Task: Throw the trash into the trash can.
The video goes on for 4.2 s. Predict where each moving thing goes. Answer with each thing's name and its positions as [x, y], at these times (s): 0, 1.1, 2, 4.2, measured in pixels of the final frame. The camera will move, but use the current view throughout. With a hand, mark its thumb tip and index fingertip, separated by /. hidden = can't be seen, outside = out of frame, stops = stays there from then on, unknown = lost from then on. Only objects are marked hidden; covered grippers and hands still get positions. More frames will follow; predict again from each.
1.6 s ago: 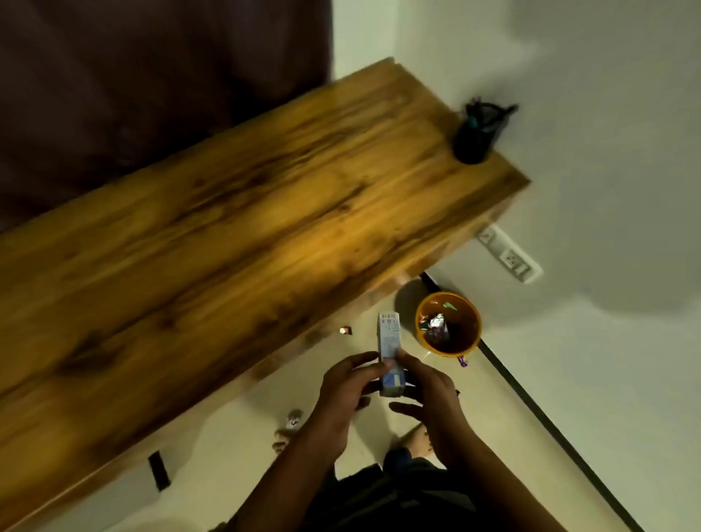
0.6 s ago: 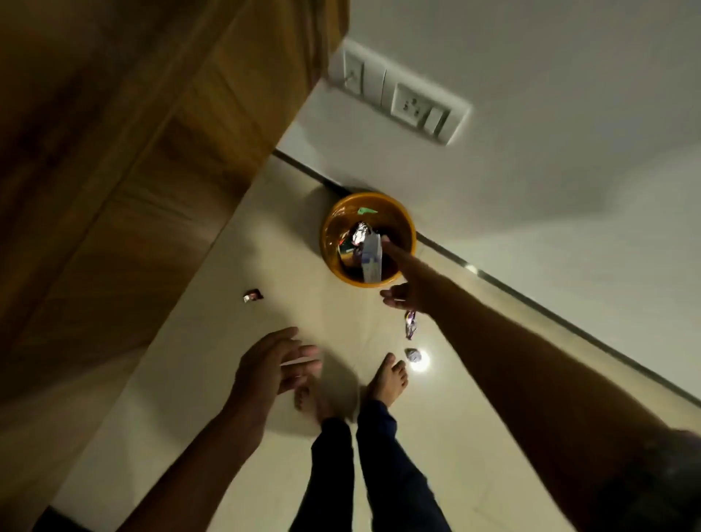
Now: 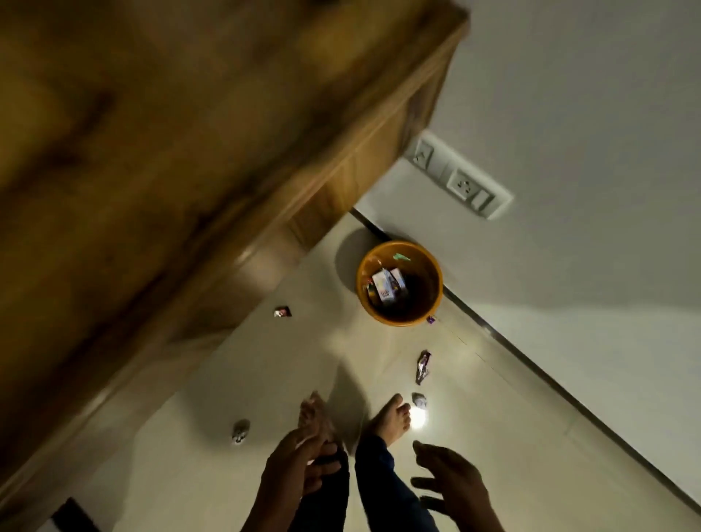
left hand: [322, 438]/[328, 432] outside outside outside
right hand: [414, 454]/[415, 460] outside outside [233, 463]/[209, 435]

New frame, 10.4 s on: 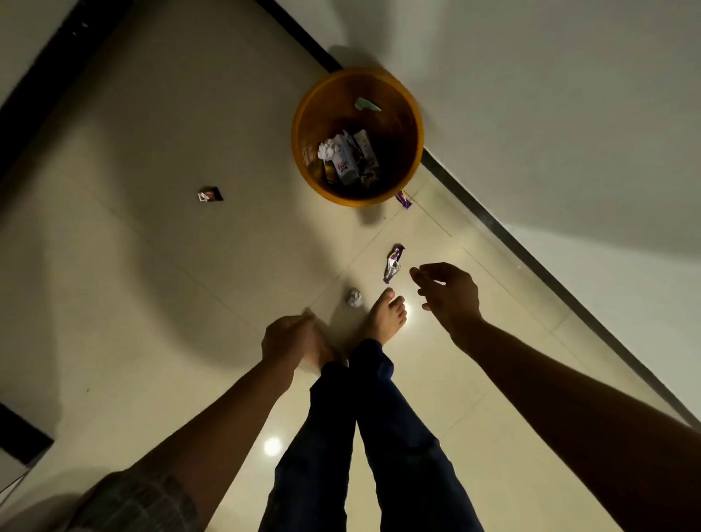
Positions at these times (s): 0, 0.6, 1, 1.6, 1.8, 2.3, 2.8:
small crumpled paper ball: [354, 297] [354, 297] [353, 302] [351, 307] [351, 293] [325, 230] [327, 153]
silver and purple wrapper: [393, 263] [393, 263] [393, 272] [392, 285] [392, 283] [361, 233] [378, 137]
left hand: [314, 314]/[314, 328] [315, 329]/[312, 339] unknown
right hand: [411, 268]/[417, 270] [408, 302]/[413, 293] unknown

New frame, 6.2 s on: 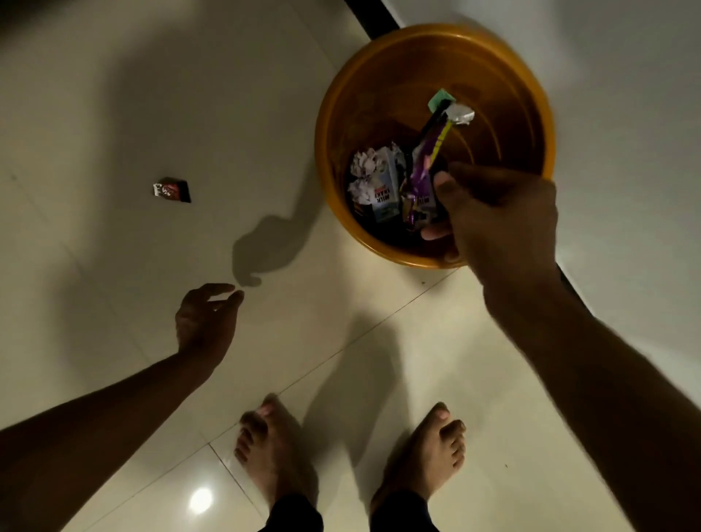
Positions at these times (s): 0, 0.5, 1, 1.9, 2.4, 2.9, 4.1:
purple and yellow wrapper: [432, 154] [402, 139] stops
small red and black wrapper: [172, 190] [172, 190] [172, 190] [313, 249] [458, 190] hidden hidden
orange trash can: [435, 145] [435, 145] [435, 145] [435, 145] [435, 145] [435, 145] [355, 114]

